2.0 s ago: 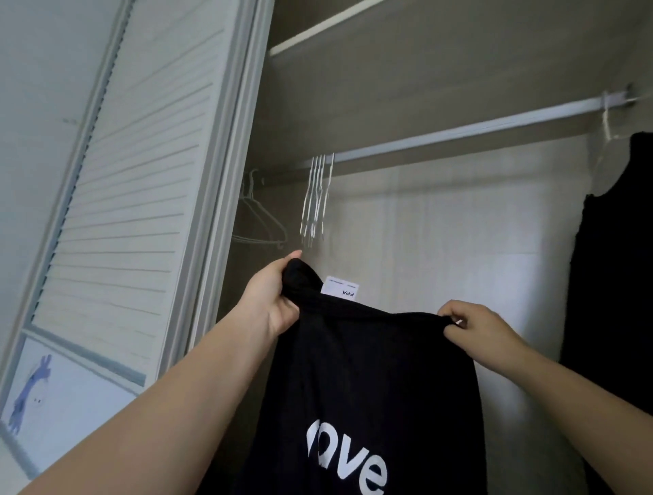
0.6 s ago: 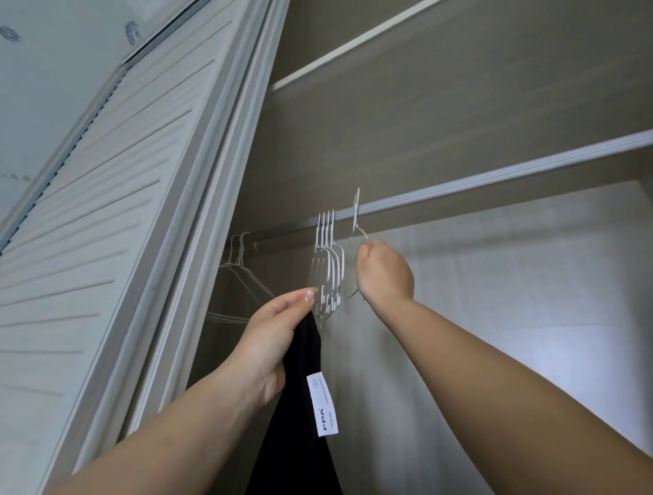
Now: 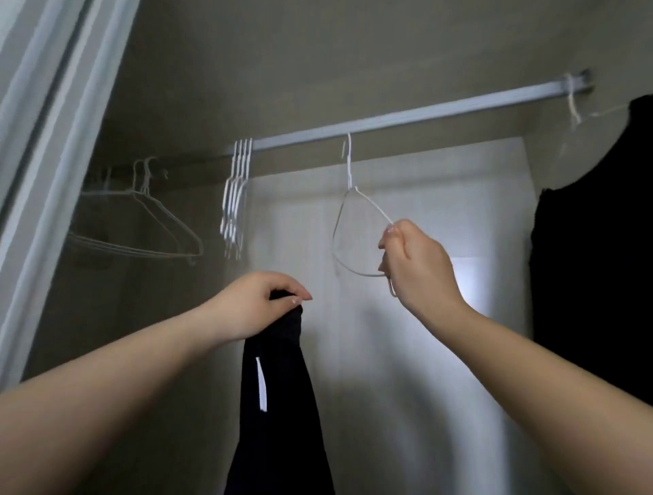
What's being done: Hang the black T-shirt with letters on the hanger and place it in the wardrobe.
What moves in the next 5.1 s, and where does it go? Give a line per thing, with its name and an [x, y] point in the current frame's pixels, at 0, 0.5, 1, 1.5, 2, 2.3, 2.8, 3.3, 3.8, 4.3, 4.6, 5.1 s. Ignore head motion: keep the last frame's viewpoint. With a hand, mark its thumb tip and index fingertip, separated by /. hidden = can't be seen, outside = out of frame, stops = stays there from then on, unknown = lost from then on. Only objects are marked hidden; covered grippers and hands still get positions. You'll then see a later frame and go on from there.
black T-shirt with white letters: [278, 413] outside outside outside outside outside outside outside outside outside outside outside
white wire hanger: [359, 230] [405, 390] [381, 452] outside [356, 486] [370, 472] [319, 463] outside outside [397, 464] [396, 458] [399, 450]
left hand: [301, 297]/[313, 300] [291, 391]/[305, 392] [252, 440]/[249, 426] [278, 445]/[281, 424] [321, 378]/[318, 394] [327, 373]/[319, 397] [269, 382]/[272, 396] [298, 421]/[283, 449] [349, 444]/[325, 436] [296, 465]/[282, 473] [293, 447]/[294, 453] [295, 447]/[302, 444]
right hand: [394, 224]/[388, 248] [462, 363]/[449, 372] [498, 423]/[483, 444] [478, 464]/[461, 490] [459, 482]/[437, 462] outside outside outside outside outside outside [474, 444]/[470, 474]

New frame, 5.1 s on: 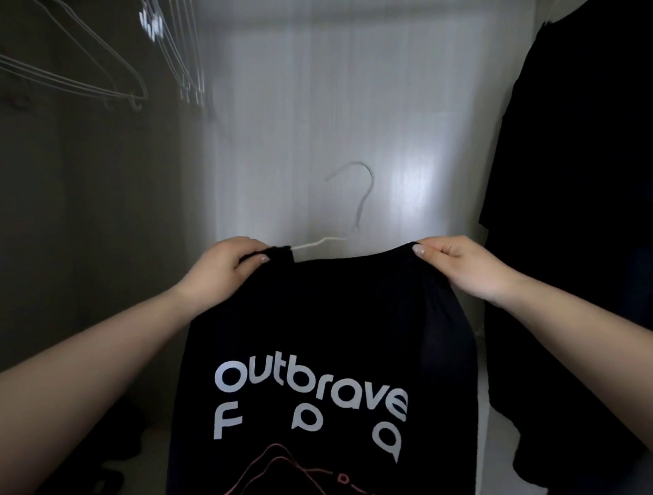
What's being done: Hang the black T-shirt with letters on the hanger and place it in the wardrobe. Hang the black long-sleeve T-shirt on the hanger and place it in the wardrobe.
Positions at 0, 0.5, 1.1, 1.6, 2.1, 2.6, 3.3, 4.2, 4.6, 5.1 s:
black T-shirt with white letters: [326, 378] [353, 367] [408, 301] [499, 201] [640, 78] [594, 116] [584, 151] [584, 151] hidden hidden
white wire hanger: [352, 243] [367, 221] [403, 137] outside outside outside outside hidden hidden hidden
left hand: [263, 256]/[270, 255] [301, 226]/[306, 210] [367, 146]/[374, 153] [493, 54]/[458, 33] outside outside [488, 76]/[495, 60] outside/[81, 492] unknown
right hand: [413, 246]/[406, 267] [426, 251]/[419, 262] [485, 195]/[459, 190] [576, 16]/[541, 7] outside outside outside [130, 466]/[102, 461] unknown

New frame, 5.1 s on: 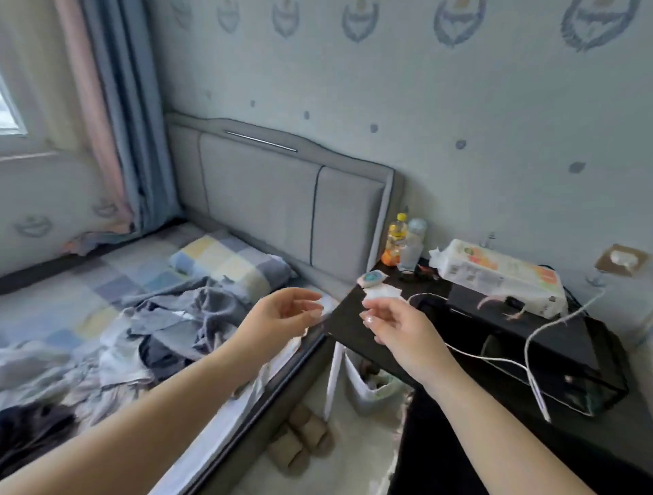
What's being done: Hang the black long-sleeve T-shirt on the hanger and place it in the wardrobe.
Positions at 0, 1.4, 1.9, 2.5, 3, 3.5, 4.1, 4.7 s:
black long-sleeve T-shirt: [33, 431] [33, 431] [33, 431] outside outside outside outside outside
left hand: [319, 313]/[322, 302] outside outside outside outside outside outside outside
right hand: [365, 318]/[360, 308] outside outside outside [13, 433]/[20, 428] [23, 398]/[33, 393] outside [31, 173]/[55, 163]

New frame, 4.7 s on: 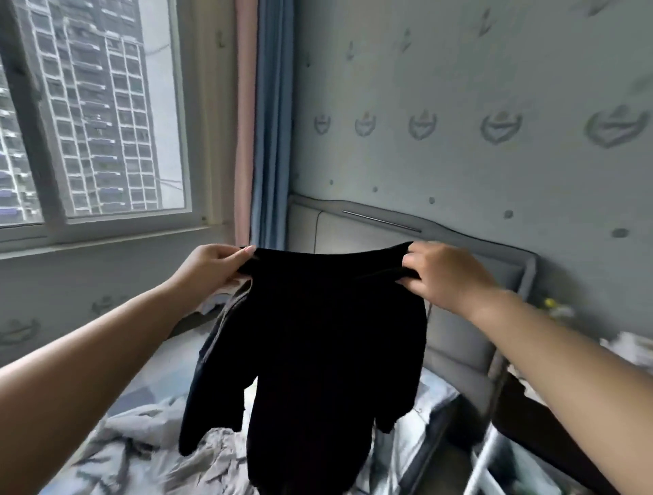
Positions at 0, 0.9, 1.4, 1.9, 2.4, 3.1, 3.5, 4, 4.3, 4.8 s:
left hand: [254, 249]/[259, 262] outside unknown

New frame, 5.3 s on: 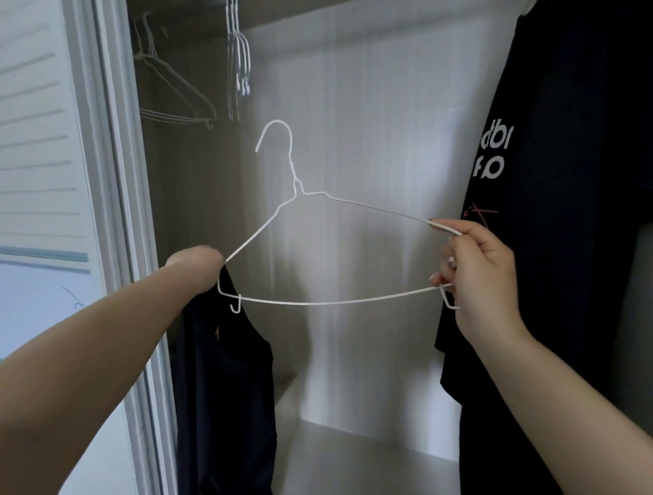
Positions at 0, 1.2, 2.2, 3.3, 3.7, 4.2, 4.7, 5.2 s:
black long-sleeve T-shirt: [225, 393] [273, 377] [292, 390] [305, 377] [312, 386] [304, 389] [321, 383] [351, 409]
white wire hanger: [321, 245] [314, 252] [277, 267] [290, 253] [295, 251] [315, 260] [336, 252] [344, 293]
left hand: [204, 270]/[211, 274] [280, 205]/[276, 230] [247, 242]/[238, 264] [286, 239]/[271, 249] [246, 253]/[240, 249] [268, 256]/[263, 259] [248, 278]/[246, 279] [262, 287]/[268, 284]
right hand: [451, 249]/[427, 222] [403, 326]/[393, 320] [371, 336]/[384, 326] [363, 276]/[355, 276] [376, 295]/[393, 291] [347, 286]/[350, 277] [390, 259]/[372, 242] [397, 289]/[376, 276]

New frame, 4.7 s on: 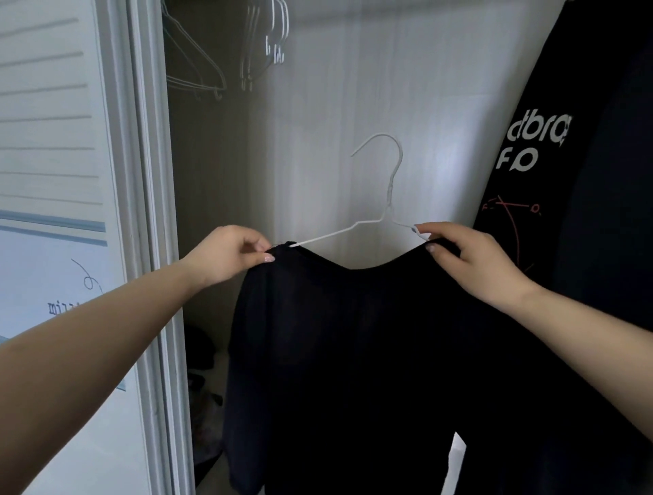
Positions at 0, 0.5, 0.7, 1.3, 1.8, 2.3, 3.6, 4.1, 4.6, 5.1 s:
black long-sleeve T-shirt: [352, 373] [381, 399] [363, 387] [347, 383] [324, 373] [367, 315] [562, 69] [565, 91] [564, 128] [564, 128]
white wire hanger: [377, 237] [382, 280] [388, 264] [375, 255] [333, 232] [375, 175] outside outside outside outside
left hand: [272, 260]/[272, 260] [289, 270]/[294, 267] [302, 293]/[309, 287] [314, 264]/[317, 270] [270, 233]/[275, 238] [317, 178]/[319, 184] outside outside outside [289, 111]/[307, 112]
right hand: [428, 248]/[410, 228] [433, 279]/[411, 264] [438, 267]/[417, 247] [420, 263]/[406, 248] [430, 285]/[431, 281] [432, 193]/[424, 209] outside outside outside [347, 101]/[339, 82]

